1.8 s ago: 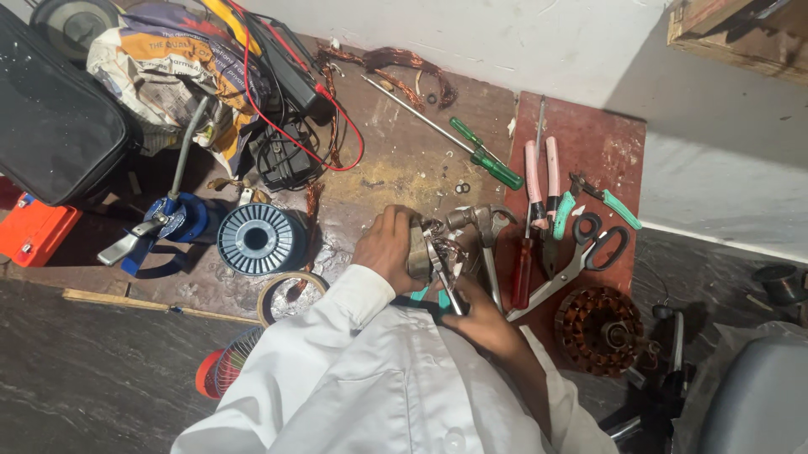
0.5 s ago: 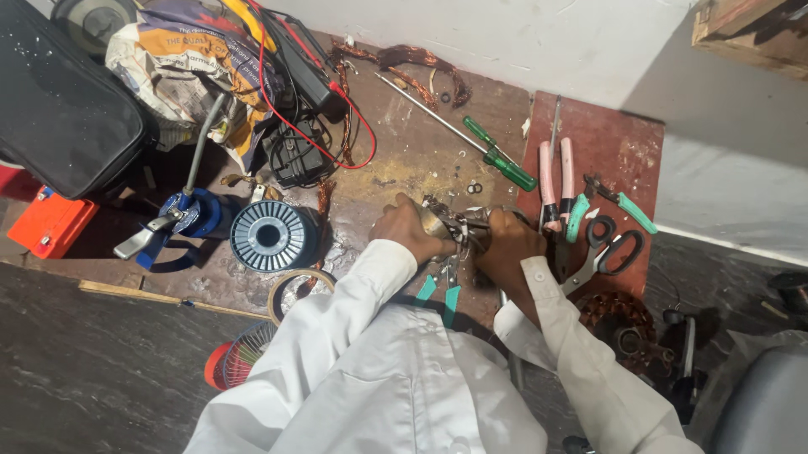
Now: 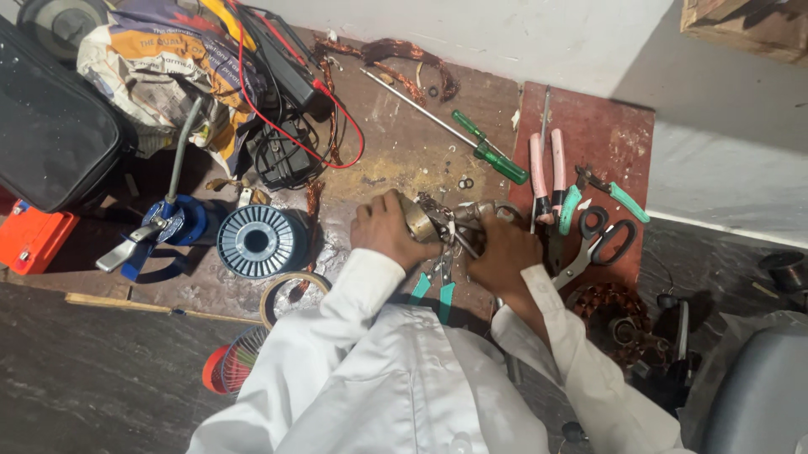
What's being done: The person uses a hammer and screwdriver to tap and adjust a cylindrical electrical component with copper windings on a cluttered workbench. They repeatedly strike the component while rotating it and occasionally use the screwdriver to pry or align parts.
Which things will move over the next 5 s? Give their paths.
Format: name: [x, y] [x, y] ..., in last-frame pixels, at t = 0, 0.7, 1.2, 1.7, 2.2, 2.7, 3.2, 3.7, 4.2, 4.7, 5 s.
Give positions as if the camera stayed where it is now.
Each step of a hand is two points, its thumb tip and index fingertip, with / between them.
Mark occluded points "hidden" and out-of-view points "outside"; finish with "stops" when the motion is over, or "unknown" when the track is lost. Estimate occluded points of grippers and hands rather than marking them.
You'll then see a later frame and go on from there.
small metal stator with copper windings: [423, 219] [411, 238] [412, 235] [428, 231] [433, 222] [435, 223] [419, 225] [410, 227] [398, 225] [397, 240] [409, 233]
bare steel pliers: [460, 235] [423, 257] [432, 261] [436, 259] [446, 242] [445, 247] [433, 246] [425, 243] [414, 238] [415, 264] [433, 274]
left hand: [437, 252]/[396, 195] [418, 265]/[398, 203] [422, 265]/[398, 205] [437, 271]/[396, 180] [449, 265]/[399, 173] [434, 256]/[407, 202] [423, 256]/[409, 200] [419, 254]/[406, 199] [415, 249]/[390, 199] [418, 267]/[384, 209] [423, 269]/[392, 202]
right hand: [473, 253]/[485, 233] [445, 305]/[440, 295] [434, 285]/[433, 284] [454, 297]/[439, 283] [460, 268]/[465, 255] [455, 294]/[453, 282] [454, 301]/[438, 290] [448, 299]/[426, 286] [439, 286]/[420, 277] [442, 311]/[421, 288] [470, 332]/[437, 305]

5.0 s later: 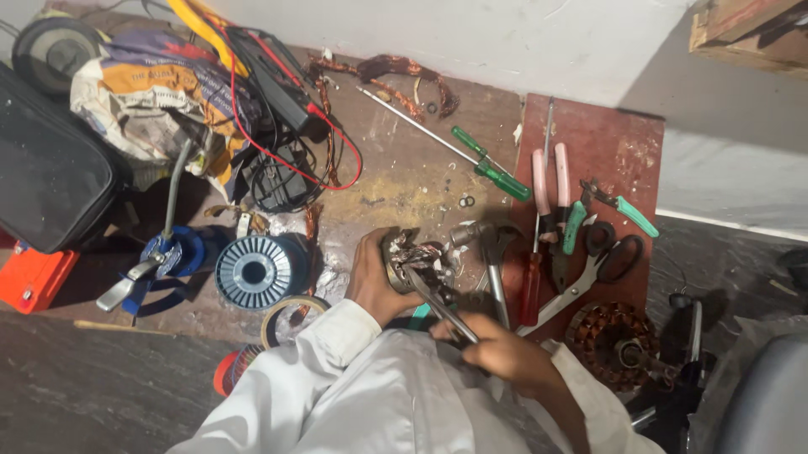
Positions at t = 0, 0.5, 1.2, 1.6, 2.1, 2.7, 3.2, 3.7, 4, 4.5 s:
small metal stator with copper windings: [408, 260] [442, 272] [446, 275] [440, 276] [441, 278] [433, 282] [427, 255] [426, 240] [427, 241] [433, 234]
bare steel pliers: [433, 300] [459, 286] [469, 300] [461, 298] [462, 303] [485, 336] [459, 290] [458, 270] [453, 283] [459, 294]
left hand: [423, 296]/[390, 229] [446, 309]/[431, 244] [439, 321]/[429, 239] [447, 313]/[421, 247] [448, 310]/[426, 246] [439, 320]/[421, 239] [431, 292]/[414, 226] [424, 271]/[414, 212] [426, 274]/[420, 209] [432, 267]/[429, 199]
right hand: [470, 361]/[438, 331] [478, 351]/[473, 310] [487, 346]/[488, 315] [473, 359]/[462, 334] [469, 356]/[470, 328] [504, 402]/[478, 364] [472, 344]/[450, 314] [476, 312]/[466, 300] [467, 320]/[462, 311] [462, 330]/[459, 322]

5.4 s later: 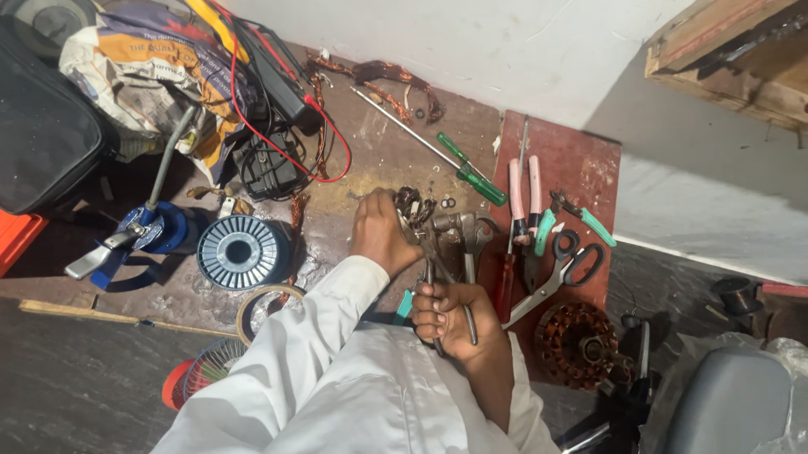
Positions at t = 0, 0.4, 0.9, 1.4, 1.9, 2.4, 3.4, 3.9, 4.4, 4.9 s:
small metal stator with copper windings: [408, 214] [419, 225] [419, 226] [377, 201] [375, 206] [374, 204] [397, 210] [400, 209] [401, 205] [395, 183]
bare steel pliers: [436, 271] [446, 285] [451, 281] [436, 215] [439, 223] [442, 279] [443, 250] [438, 240] [440, 230] [440, 203]
left hand: [420, 245]/[388, 190] [421, 252]/[410, 196] [424, 256]/[410, 195] [411, 218]/[364, 208] [404, 225]/[358, 193] [402, 226]/[359, 190] [423, 235]/[369, 173] [412, 246]/[386, 192] [413, 241]/[382, 183] [408, 212]/[383, 160]
right hand: [442, 305]/[436, 295] [438, 324]/[436, 313] [459, 311]/[449, 299] [450, 248]/[430, 234] [465, 246]/[430, 230] [457, 303]/[440, 283] [447, 273]/[455, 260] [454, 275]/[459, 267] [477, 256]/[475, 235] [464, 223]/[465, 194]

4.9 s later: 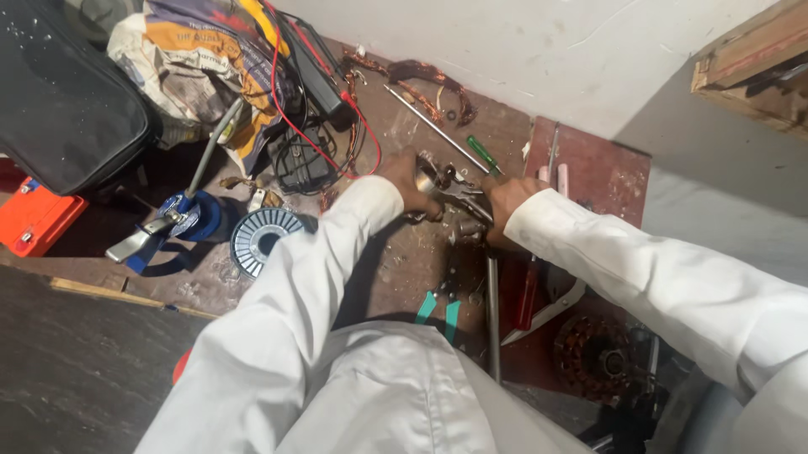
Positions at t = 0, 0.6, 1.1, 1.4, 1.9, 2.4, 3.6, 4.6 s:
small metal stator with copper windings: [425, 184] [437, 200] [425, 199] [429, 194] [420, 201] [429, 194] [424, 188] [412, 181]
bare steel pliers: [470, 207] [480, 244] [464, 245] [470, 239] [462, 250] [467, 251] [468, 242] [481, 261]
left hand: [438, 214]/[414, 160] [434, 234]/[431, 155] [410, 228]/[411, 185] [414, 223]/[413, 184] [430, 225]/[392, 182] [451, 206]/[393, 172] [452, 196]/[389, 176] [440, 157]/[369, 175]
right hand: [494, 228]/[495, 199] [486, 264]/[484, 261] [473, 266]/[478, 260] [474, 257]/[485, 260] [476, 263]/[471, 260] [465, 271]/[476, 274] [468, 269]/[470, 264] [483, 284]/[470, 273]

